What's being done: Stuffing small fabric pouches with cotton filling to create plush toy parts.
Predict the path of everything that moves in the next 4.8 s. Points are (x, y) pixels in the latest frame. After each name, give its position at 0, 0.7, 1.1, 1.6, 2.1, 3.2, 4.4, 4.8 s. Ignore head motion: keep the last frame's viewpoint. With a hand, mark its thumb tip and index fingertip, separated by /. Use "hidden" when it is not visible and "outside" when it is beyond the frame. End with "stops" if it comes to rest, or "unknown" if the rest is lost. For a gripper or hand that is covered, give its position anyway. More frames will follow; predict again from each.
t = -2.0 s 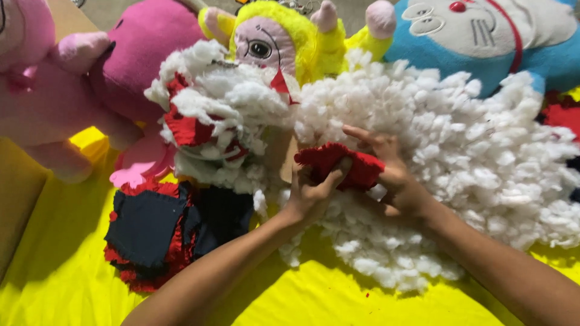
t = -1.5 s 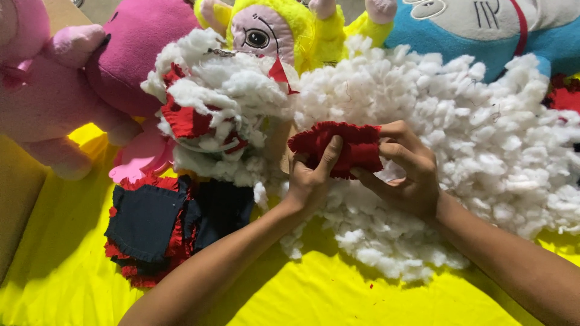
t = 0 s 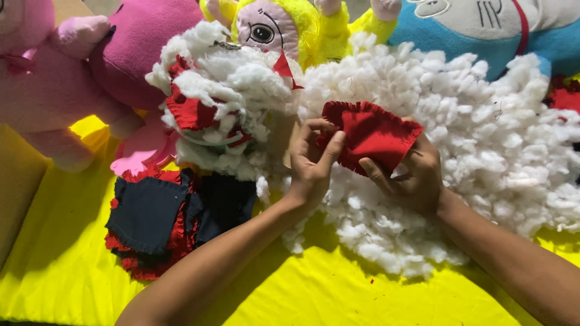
red fabric pouch: (370, 137) (375, 145) (363, 150) (347, 142) (328, 134) (337, 146) (354, 153) (351, 147)
left hand: (339, 134)/(335, 130) (360, 150)/(354, 141) (368, 145)/(361, 143) (343, 130)/(343, 138) (310, 128)/(324, 136) (321, 129)/(325, 150) (366, 147)/(356, 146) (360, 142)/(356, 142)
right hand: (365, 160)/(372, 150) (373, 163)/(381, 168) (393, 171)/(367, 138) (381, 176)/(362, 153) (405, 146)/(433, 130) (391, 151)/(407, 154) (369, 154)/(374, 149) (373, 184)/(373, 157)

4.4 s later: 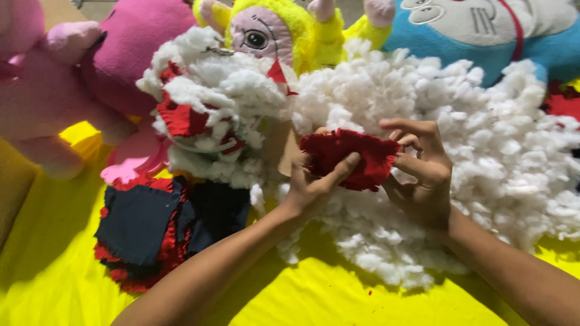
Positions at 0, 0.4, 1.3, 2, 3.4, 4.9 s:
red fabric pouch: (350, 159) (346, 154) (359, 161) (360, 161) (346, 162) (334, 161)
left hand: (362, 153)/(351, 152) (356, 148)/(351, 148) (354, 157)/(359, 157) (353, 156)/(358, 156) (342, 150)/(337, 173) (342, 157)/(344, 152)
right hand: (365, 160)/(370, 156) (369, 192)/(369, 164) (351, 176)/(355, 152) (362, 181)/(361, 151) (355, 192)/(346, 172) (375, 158)/(365, 148)

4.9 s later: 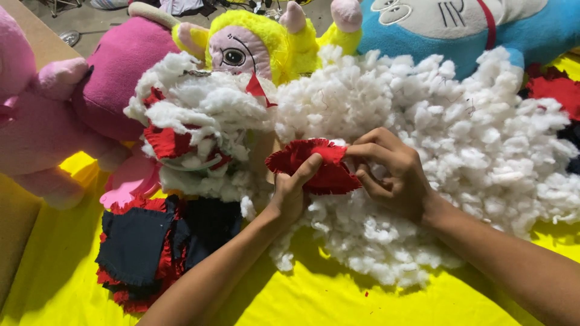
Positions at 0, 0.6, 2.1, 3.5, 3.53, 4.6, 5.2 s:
red fabric pouch: (315, 167) (317, 163) (320, 163) (343, 180) (343, 179) (360, 183) (355, 173)
left hand: (324, 161)/(326, 156) (318, 158)/(320, 154) (322, 144)/(311, 174) (351, 172)/(359, 152) (349, 170)/(357, 151) (351, 179)/(359, 161) (344, 174)/(355, 166)
right hand: (353, 160)/(344, 151) (353, 161)/(362, 150) (353, 170)/(352, 169) (347, 181)/(358, 171) (346, 181)/(356, 170) (363, 182)/(360, 170) (352, 178)/(361, 172)

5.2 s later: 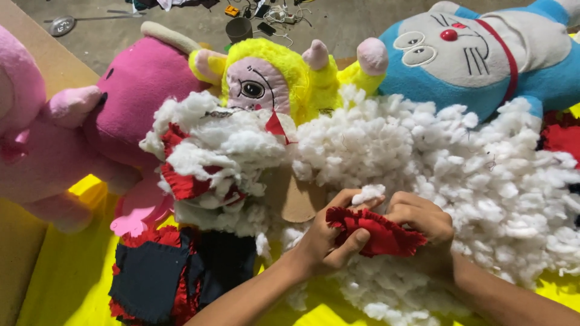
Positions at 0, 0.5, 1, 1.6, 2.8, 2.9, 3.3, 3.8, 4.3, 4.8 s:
red fabric pouch: (376, 232) (369, 228) (331, 213) (324, 201) (352, 207) (350, 206) (348, 206) (346, 206) (349, 207) (351, 208)
left hand: (365, 233)/(373, 217) (352, 225)/(368, 199) (300, 197)/(326, 208) (293, 186)/(310, 207) (362, 214)/(360, 197) (359, 209)/(362, 199) (344, 201)/(353, 202) (342, 200)/(349, 199) (337, 199)/(345, 205) (346, 200)/(353, 206)
right hand: (376, 243)/(382, 230) (367, 225)/(386, 235) (373, 202)/(374, 172) (387, 205)/(397, 200) (377, 219)/(401, 195) (382, 219)/(403, 196) (385, 214)/(385, 217) (359, 239)/(356, 211) (352, 238)/(348, 221) (341, 229)/(346, 222)

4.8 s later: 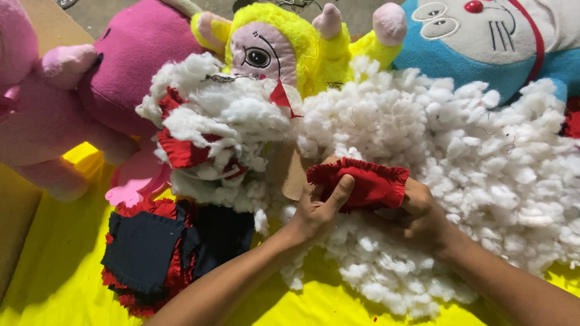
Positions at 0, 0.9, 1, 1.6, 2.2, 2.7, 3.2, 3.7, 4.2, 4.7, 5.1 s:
red fabric pouch: (359, 185) (362, 207) (360, 207) (342, 176) (344, 189) (342, 182) (351, 199) (389, 192) (369, 174) (391, 156) (367, 185)
small white cotton tuft: hidden hidden hidden (404, 171) (396, 174) (415, 167) hidden hidden hidden hidden hidden
left hand: (354, 177)/(360, 184) (353, 194)/(358, 197) (350, 198)/(355, 199) (335, 178)/(352, 180) (364, 203)/(364, 187) (357, 191)/(358, 177) (347, 190)/(367, 158) (371, 204)/(374, 201) (350, 183)/(371, 192) (354, 196)/(343, 160) (362, 199)/(352, 182)
right hand: (347, 206)/(353, 199) (374, 218)/(369, 178) (365, 213)/(363, 175) (408, 175)/(418, 174) (388, 183)/(396, 168) (425, 174)/(436, 171) (406, 205)/(395, 186) (420, 197)/(427, 181) (397, 198)/(401, 183) (422, 179)/(437, 175) (409, 181)/(419, 179)

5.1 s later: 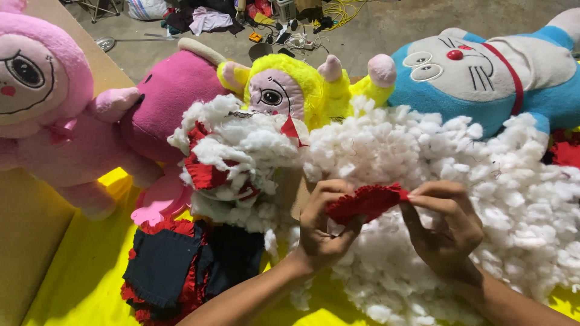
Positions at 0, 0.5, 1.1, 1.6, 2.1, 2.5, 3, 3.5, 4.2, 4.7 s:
red fabric pouch: (366, 203) (357, 205) (359, 206) (353, 199) (349, 205) (351, 210) (359, 209) (349, 201) (351, 208) (353, 210)
left hand: (361, 215)/(353, 200) (356, 209)/(354, 195) (358, 212)/(355, 197) (342, 200)/(345, 194) (334, 197)/(343, 199) (352, 207)/(352, 200) (372, 223)/(360, 195) (342, 201)/(343, 198) (345, 202)/(350, 207) (345, 205)/(354, 208)
right hand: (404, 201)/(412, 198) (392, 217)/(396, 205) (379, 217)/(385, 203) (404, 207)/(417, 172) (406, 208)/(407, 206) (385, 211)/(390, 209) (383, 226)/(406, 179) (380, 222)/(405, 185) (388, 217)/(389, 212) (380, 244)/(357, 205)

